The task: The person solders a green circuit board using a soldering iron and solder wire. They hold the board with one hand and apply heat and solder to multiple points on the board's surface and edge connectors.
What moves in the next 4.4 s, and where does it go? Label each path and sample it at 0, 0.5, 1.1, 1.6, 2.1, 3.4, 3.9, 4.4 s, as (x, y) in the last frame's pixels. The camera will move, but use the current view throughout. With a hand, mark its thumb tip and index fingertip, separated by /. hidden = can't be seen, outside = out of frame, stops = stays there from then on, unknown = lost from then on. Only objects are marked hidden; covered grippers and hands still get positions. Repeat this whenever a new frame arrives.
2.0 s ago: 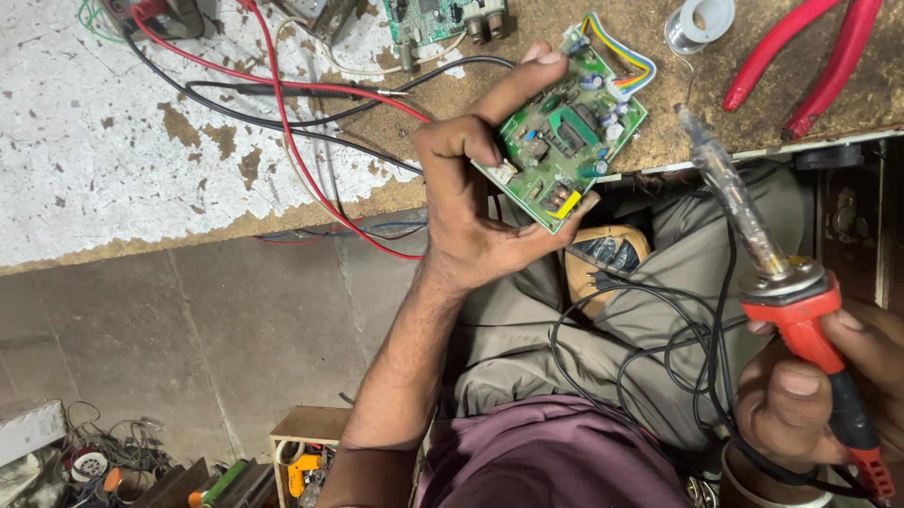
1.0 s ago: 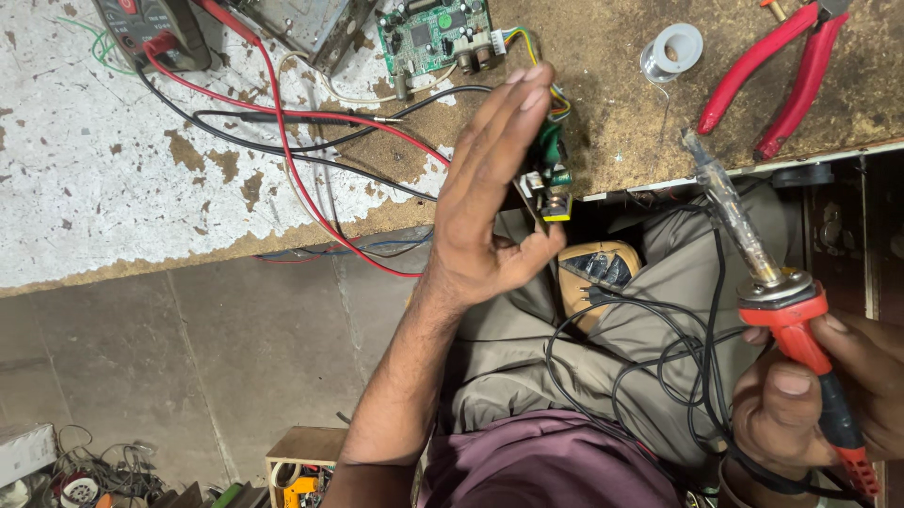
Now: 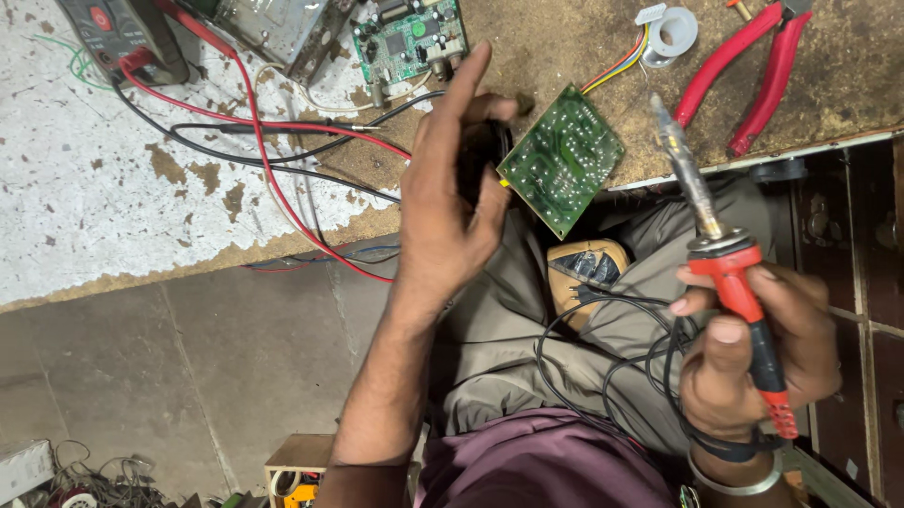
green circuit board with ribbon wires: (562, 161) (543, 155) (537, 161) (532, 162) (527, 151) stops
red and black soldering iron: (725, 257) (812, 279) (822, 255) (736, 314) (647, 304) (651, 295) (657, 287) (661, 292)
left hand: (484, 171)/(476, 68) (447, 190)/(432, 127) (538, 257)/(480, 143) (514, 228)/(484, 163) (509, 229)/(482, 151) (516, 219)/(483, 160) stops
right hand: (729, 331)/(754, 279) (812, 354)/(812, 299) (842, 339)/(806, 306) (741, 330)/(714, 315) (657, 355)/(681, 316) (669, 348)/(685, 309) (698, 326)/(691, 297) (691, 342)/(696, 303)

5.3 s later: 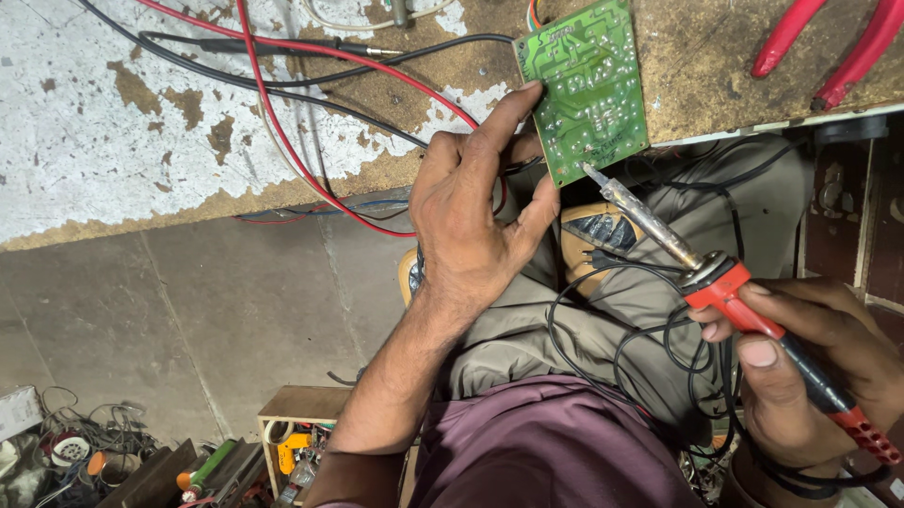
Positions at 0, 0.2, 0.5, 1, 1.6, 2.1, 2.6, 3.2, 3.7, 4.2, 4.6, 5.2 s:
red and black soldering iron: (715, 281) (714, 284) (704, 293) (697, 288) (709, 283) (693, 274) (691, 271) (696, 267) (697, 266) (732, 262) (722, 259) (720, 254)
left hand: (551, 180)/(523, 97) (552, 182)/(520, 100) (551, 181)/(523, 103) (553, 179)/(525, 102) (552, 179)/(523, 100) (553, 181)/(522, 99) (547, 179)/(489, 79) (545, 182)/(489, 79) (548, 180)/(495, 73) (546, 179)/(498, 65) (543, 180)/(494, 67) (546, 178)/(502, 65)
right hand: (751, 337)/(747, 303) (750, 343)/(755, 307) (736, 346)/(745, 304) (724, 347)/(733, 302) (730, 348)/(745, 299) (712, 333)/(730, 292) (709, 331)/(730, 288) (721, 320)/(734, 275) (715, 325)/(733, 282) (755, 338)/(771, 286) (749, 329)/(767, 279) (751, 320)/(755, 274)

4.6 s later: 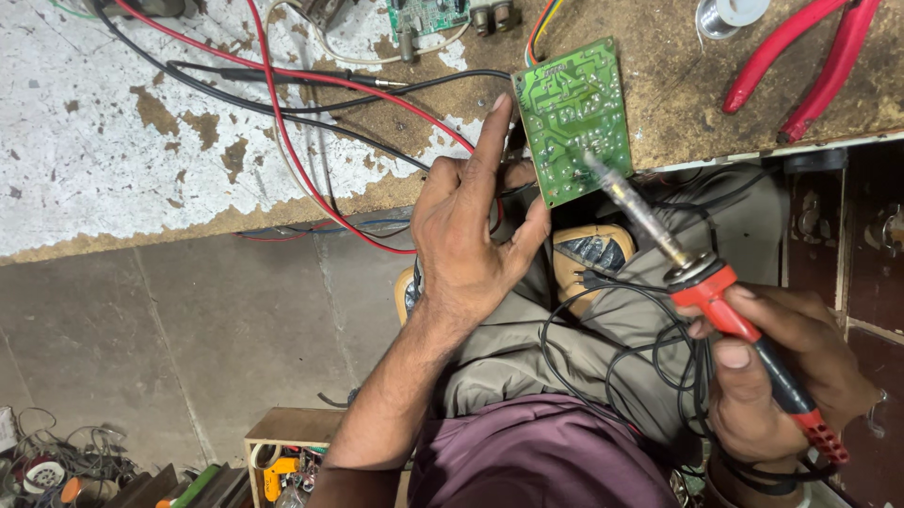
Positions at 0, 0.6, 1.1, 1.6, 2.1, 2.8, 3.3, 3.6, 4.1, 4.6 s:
green circuit board with ribbon wires: (573, 121) (575, 123) (579, 123) (577, 114) (576, 112) (585, 109) (597, 110) stops
red and black soldering iron: (701, 281) (699, 276) (726, 270) (737, 270) (734, 272) (731, 270) (727, 270) (727, 271) (697, 264) (700, 261)
left hand: (539, 205)/(497, 106) (541, 204)/(504, 104) (546, 204)/(512, 105) (541, 205)/(492, 108) (566, 210)/(486, 102) (548, 198)/(492, 92) (555, 194)/(528, 161) (555, 194)/(527, 176) (557, 195)/(533, 186) (554, 193)/(531, 186)
right hand: (725, 345)/(741, 299) (727, 336)/(731, 295) (756, 333)/(761, 292) (770, 331)/(771, 290) (769, 331)/(768, 293) (762, 330)/(763, 291) (756, 329)/(759, 290) (758, 331)/(761, 291) (711, 321)/(736, 282) (706, 316)/(734, 283)

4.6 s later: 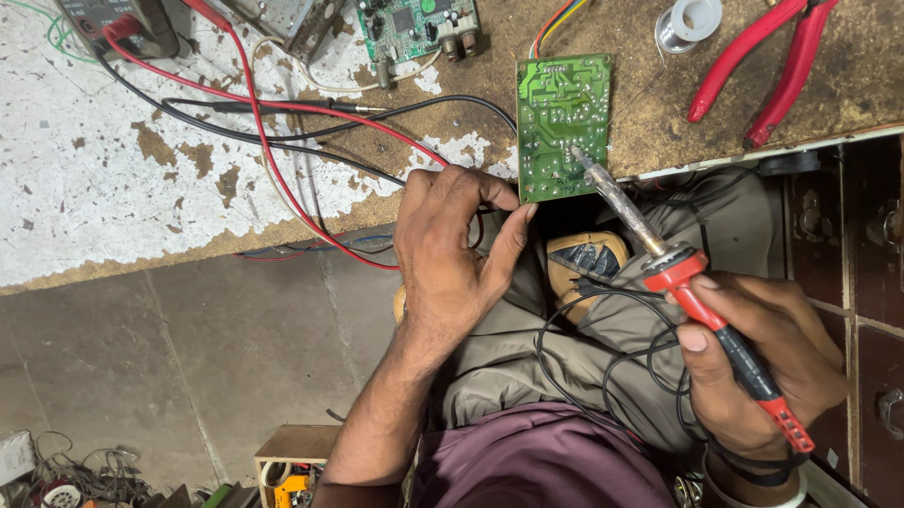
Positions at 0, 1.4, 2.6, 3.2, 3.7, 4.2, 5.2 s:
red and black soldering iron: (674, 270) (666, 279) (664, 279) (667, 282) (662, 283) (663, 281) (700, 278)
left hand: (528, 210)/(505, 205) (528, 211)/(504, 203) (549, 222)/(512, 37) (547, 217)/(516, 54) (545, 219)/(512, 53) stops
right hand: (682, 323)/(708, 290) (676, 332)/(700, 298) (679, 331)/(705, 289) (677, 333)/(705, 293) (673, 337)/(701, 295) (674, 334)/(699, 293) (710, 332)/(731, 294)

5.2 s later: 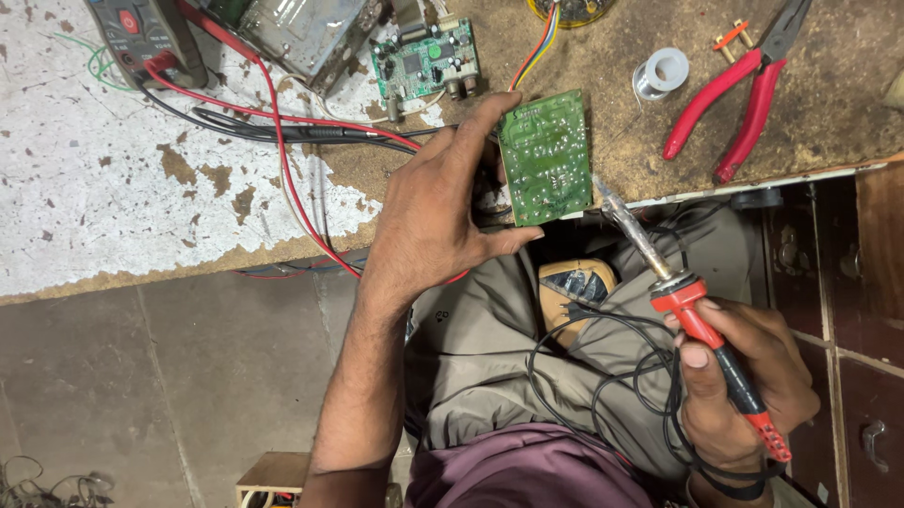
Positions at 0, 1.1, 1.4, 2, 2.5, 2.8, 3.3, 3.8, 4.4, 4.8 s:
red and black soldering iron: (678, 294) (667, 289) (652, 284) (653, 285) stops
right hand: (687, 341)/(706, 309) (677, 341)/(693, 310) (660, 332)/(682, 301) (658, 336)/(684, 300) (652, 339)/(679, 300) (654, 340)/(682, 302) (659, 340)/(683, 305) (662, 340)/(688, 302) stops

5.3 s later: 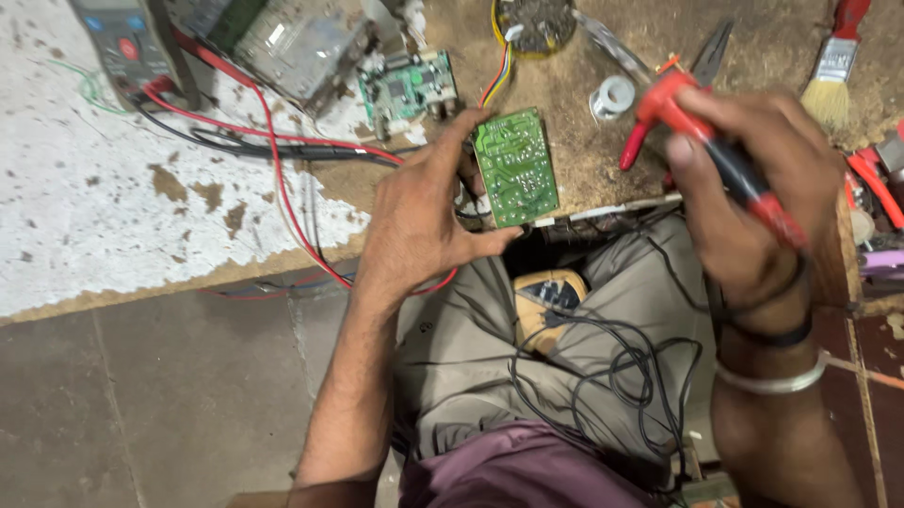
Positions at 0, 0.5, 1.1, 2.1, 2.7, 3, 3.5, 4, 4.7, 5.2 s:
red and black soldering iron: (667, 96) (604, 51) (659, 174) (609, 274) (609, 275) (610, 274) (609, 277) (611, 279) (605, 276) (615, 267)
left hand: (516, 236)/(483, 107) (516, 236)/(480, 103) (511, 229)/(483, 100) (515, 241)/(484, 129) (511, 238)/(481, 135) (513, 237)/(478, 136) (510, 239)/(477, 136) (511, 241)/(480, 139) (513, 240)/(485, 151) (513, 240)/(484, 151)
right hand: (681, 154)/(693, 117) (621, 92)/(621, 58) (678, 210)/(678, 175) (628, 316)/(635, 284) (624, 320)/(632, 291) (630, 319)/(634, 289) (637, 322)/(636, 300) (637, 323)/(640, 305) (626, 323)/(632, 299) (644, 308)/(644, 277)

